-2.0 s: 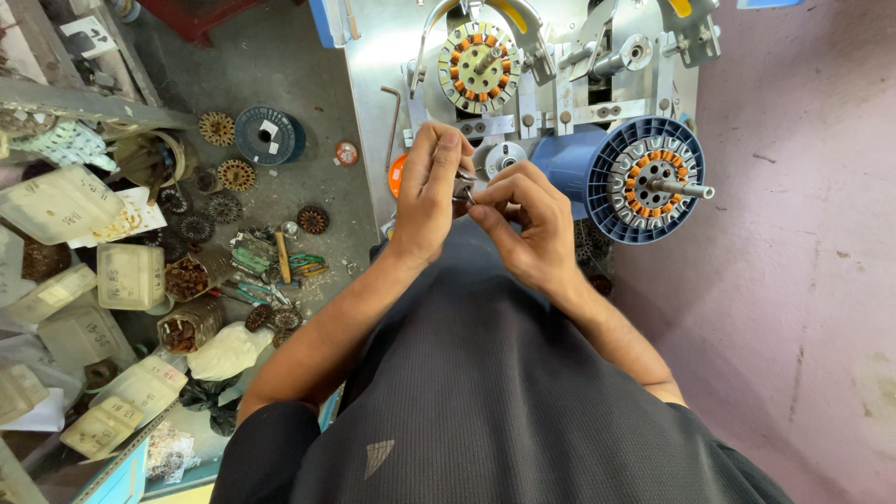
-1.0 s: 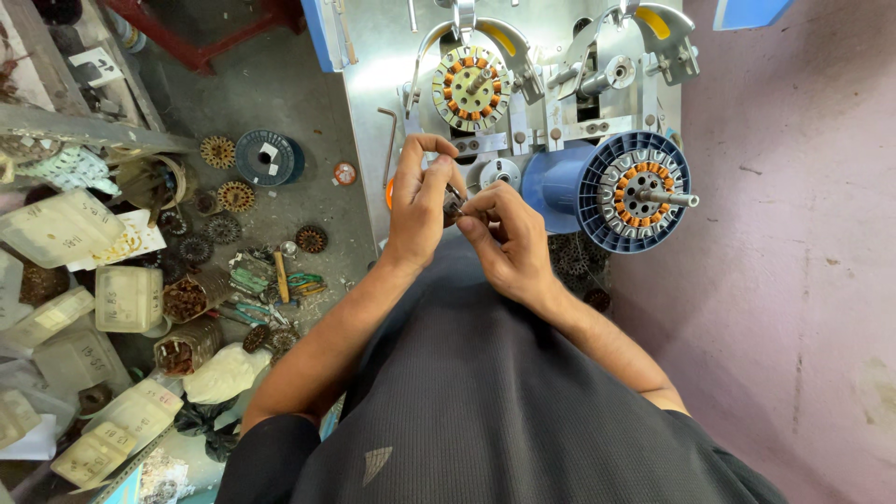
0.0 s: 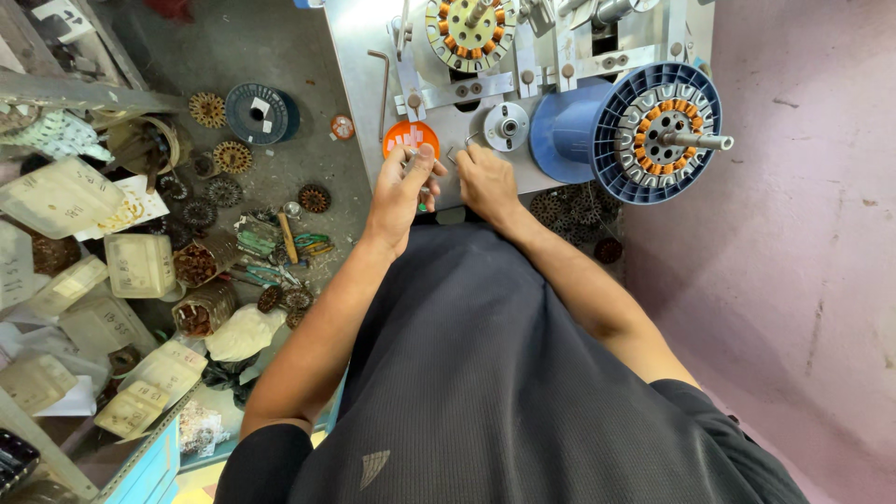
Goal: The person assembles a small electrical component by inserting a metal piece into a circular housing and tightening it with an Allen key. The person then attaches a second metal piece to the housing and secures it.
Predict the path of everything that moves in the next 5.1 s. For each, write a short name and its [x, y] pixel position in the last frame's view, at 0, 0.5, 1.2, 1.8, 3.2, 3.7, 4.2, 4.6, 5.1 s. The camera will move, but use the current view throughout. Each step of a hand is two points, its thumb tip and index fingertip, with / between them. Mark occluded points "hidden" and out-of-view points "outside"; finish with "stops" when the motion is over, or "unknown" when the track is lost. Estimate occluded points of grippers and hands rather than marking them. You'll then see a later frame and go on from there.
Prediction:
round metal housing with hub: [505, 126] [509, 131] [511, 141] [506, 135] [480, 190] [452, 199] [459, 191] [543, 164] [549, 179]
small metal block: [412, 162] [444, 171] [458, 140] [417, 150] hidden hidden hidden [443, 175] [455, 204]
thin Allen key: [452, 155] [468, 184] [468, 184] [468, 184] hidden hidden hidden hidden hidden
left hand: [424, 148]/[429, 162] [453, 149]/[448, 159] [475, 135]/[466, 137] [444, 147]/[443, 151] [461, 141]/[469, 144] [446, 136]/[453, 146] [441, 128]/[443, 138] [492, 157]/[501, 155] [517, 189]/[516, 178]
right hand: [457, 166]/[458, 161] [496, 150]/[500, 134] [486, 161]/[502, 126] [486, 156]/[505, 128] [469, 217]/[505, 178] [461, 230]/[472, 192] [462, 235]/[482, 187] [588, 159]/[525, 117] [577, 182]/[518, 135]

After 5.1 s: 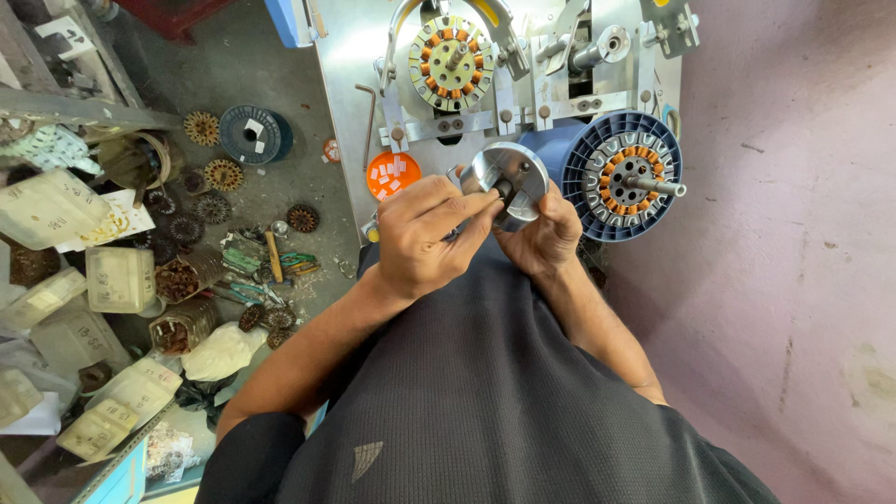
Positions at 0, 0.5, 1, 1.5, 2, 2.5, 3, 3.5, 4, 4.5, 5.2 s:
round metal housing with hub: [505, 183] [505, 194] [488, 185] [516, 166] [498, 176] [503, 178] [502, 182] [502, 183] [493, 184] [472, 184] [423, 191]
small metal block: [436, 216] [447, 244] [426, 193] [439, 160] [452, 180] [463, 186] [474, 186] [476, 186] [469, 188] hidden hidden
left hand: [492, 204]/[490, 193] [490, 216]/[484, 211] [477, 200]/[441, 175] [437, 162]/[452, 152] [458, 167]/[449, 170] [462, 163]/[453, 176] [461, 159]/[456, 173] [466, 161]/[453, 177] [457, 160]/[454, 165] [443, 164]/[457, 147] [387, 167]/[415, 150]
right hand: [548, 201]/[497, 159] [548, 206]/[489, 171] [529, 195]/[483, 157] [551, 184]/[518, 142] [515, 219]/[520, 172] [512, 223]/[525, 172] [504, 230]/[521, 175] [505, 232]/[519, 173] [487, 233]/[512, 177] [448, 231]/[491, 174] [438, 179]/[460, 169]

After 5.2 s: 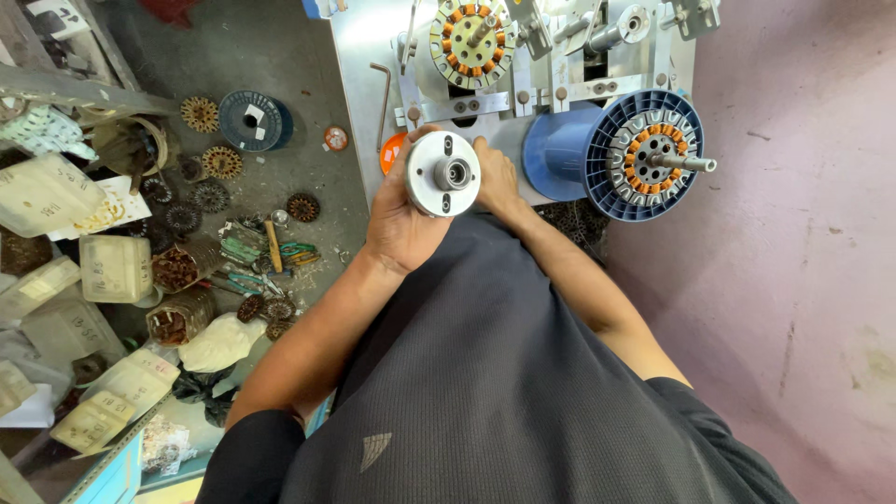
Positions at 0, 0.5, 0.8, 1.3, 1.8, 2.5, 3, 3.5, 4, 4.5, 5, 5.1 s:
round metal housing with hub: [444, 174] [449, 179] [452, 181] [452, 181] [458, 182] [463, 190] [464, 188] [464, 182] [459, 170] [445, 159] [464, 178] [465, 178]
thicker Allen key: hidden [520, 199] [506, 201] [515, 210] [485, 217] [516, 227] [540, 219] [498, 189] [488, 175] [505, 177] [493, 163] [494, 162]
left hand: [407, 148]/[435, 131] [417, 145]/[448, 132] [418, 145]/[451, 132] [420, 145]/[454, 136] [431, 148]/[461, 139] [439, 154]/[471, 146] [438, 154]/[473, 147] [434, 145]/[469, 139] [428, 136]/[459, 129] [418, 133]/[445, 112] [444, 139]/[469, 128] [443, 137]/[468, 129]
right hand: [451, 164]/[473, 153] [529, 194]/[536, 193] [496, 196]/[505, 191] [477, 214]/[493, 197] [483, 222]/[490, 209] [488, 243]/[510, 202] [505, 220]/[508, 209] [516, 187]/[497, 170] [500, 183]/[490, 162] [508, 182]/[506, 152] [503, 174]/[497, 144] [505, 174]/[497, 144]

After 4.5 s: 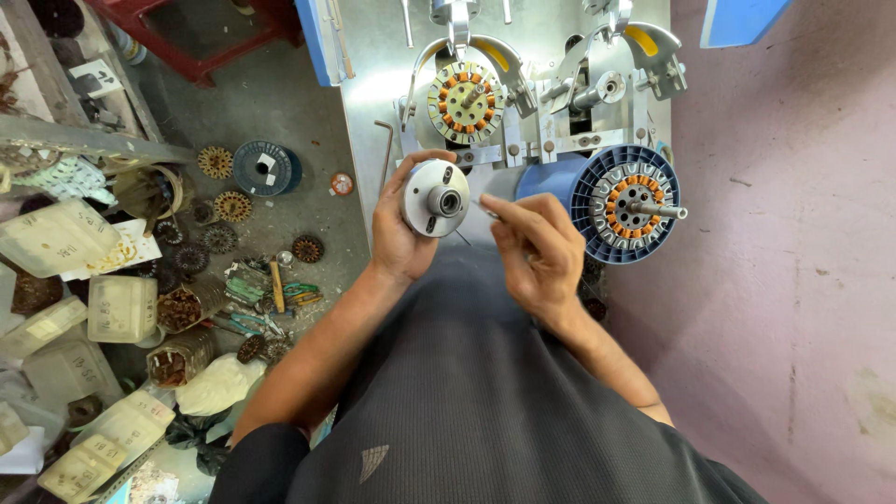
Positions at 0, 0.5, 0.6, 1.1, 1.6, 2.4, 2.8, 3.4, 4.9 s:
round metal housing with hub: [437, 197] [453, 213] [454, 214] [458, 218] [447, 232] [450, 210] [451, 191] [438, 177] [436, 178]
thicker Allen key: [489, 211] [478, 199] [480, 199] [482, 203] [474, 221] [488, 202] [498, 168] [467, 215] [499, 198]
left hand: [413, 174]/[437, 156] [435, 179]/[457, 170] [434, 178]/[456, 171] [435, 178]/[460, 179] [432, 186]/[453, 196] [439, 164]/[454, 170] [433, 149]/[443, 153] [411, 137]/[429, 138] [422, 132]/[434, 145]
right hand: [491, 216]/[488, 190] [488, 210]/[481, 184] [490, 210]/[481, 183] [491, 219]/[480, 194] [478, 229]/[465, 203] [488, 212]/[477, 187] [502, 196]/[497, 180] [473, 226]/[462, 210] [504, 212]/[501, 211]

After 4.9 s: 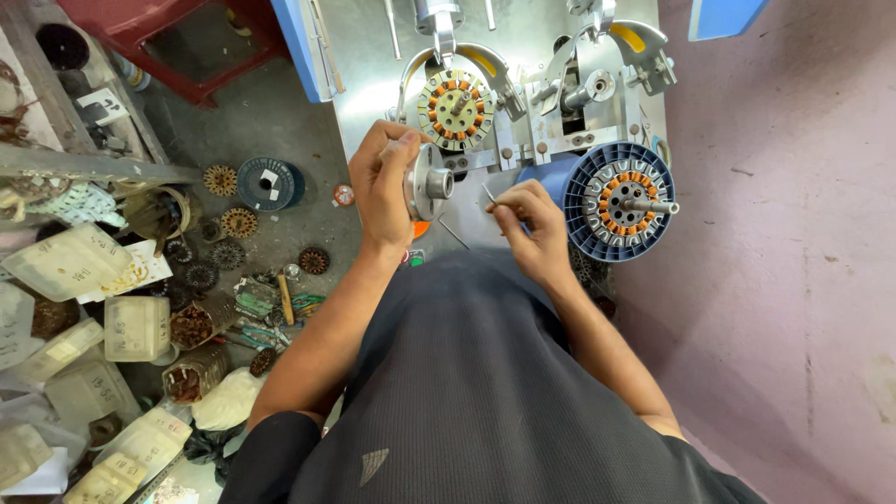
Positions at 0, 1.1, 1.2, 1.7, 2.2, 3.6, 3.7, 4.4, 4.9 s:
round metal housing with hub: [426, 182] [495, 212] [493, 212] [512, 216] [583, 263] [599, 279] [580, 266] [415, 229] [392, 223]
small metal block: hidden hidden hidden [495, 226] [574, 285] [590, 303] [552, 285] hidden hidden
thin Allen key: [454, 232] [454, 232] [454, 232] [454, 232] [454, 232] [454, 232] [454, 232] [454, 232] [452, 214]
left hand: [409, 138]/[421, 150] [499, 222]/[493, 165] [496, 221]/[483, 170] [519, 244]/[496, 199] [569, 295]/[564, 285] [594, 314]/[587, 297] [583, 288]/[576, 251] [397, 190]/[423, 192] [366, 190]/[392, 185]
right hand: [497, 211]/[494, 210] [523, 195]/[493, 171] [520, 200]/[493, 172] [556, 210]/[506, 168] [624, 266]/[573, 213] [644, 282]/[583, 232] [623, 274]/[567, 214] [486, 221]/[492, 206] [455, 219]/[462, 212]

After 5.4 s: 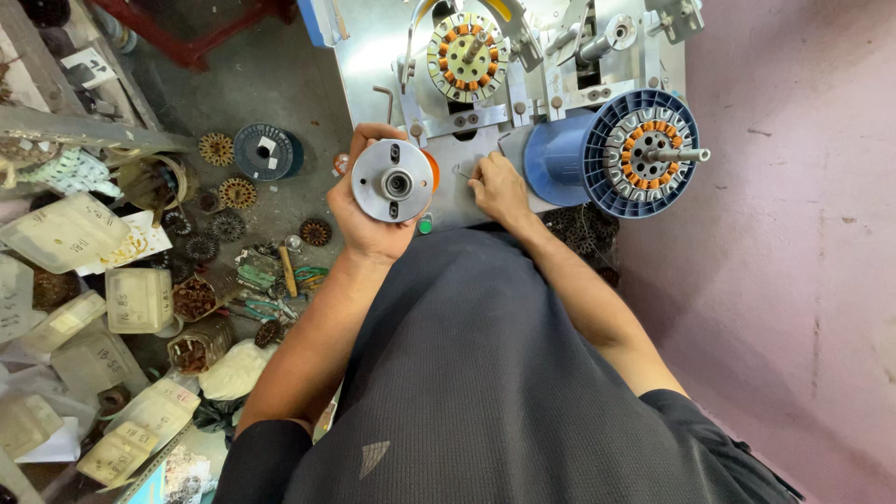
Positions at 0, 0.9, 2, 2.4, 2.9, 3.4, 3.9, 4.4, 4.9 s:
round metal housing with hub: [392, 181] [424, 203] [440, 221] [437, 179] [408, 139] [410, 124] [438, 172] [481, 153] [489, 179]
thin Allen key: [463, 174] [430, 202] [454, 219] [462, 196] [443, 185] [453, 172] [454, 194] [514, 142] [532, 168]
left hand: [364, 141]/[389, 139] [394, 158]/[422, 160] [448, 174]/[465, 187] [424, 130]/[435, 138] [360, 96]/[378, 104] [359, 86]/[380, 95] [423, 125]/[435, 129] [461, 139]/[477, 111] [482, 174]/[477, 112]
right hand: [467, 179]/[476, 173] [479, 207]/[455, 185] [520, 200]/[474, 189] [536, 172]/[512, 161] [467, 204]/[447, 170] [463, 199]/[447, 152] [487, 203]/[465, 187] [500, 194]/[512, 136] [513, 202]/[528, 173]

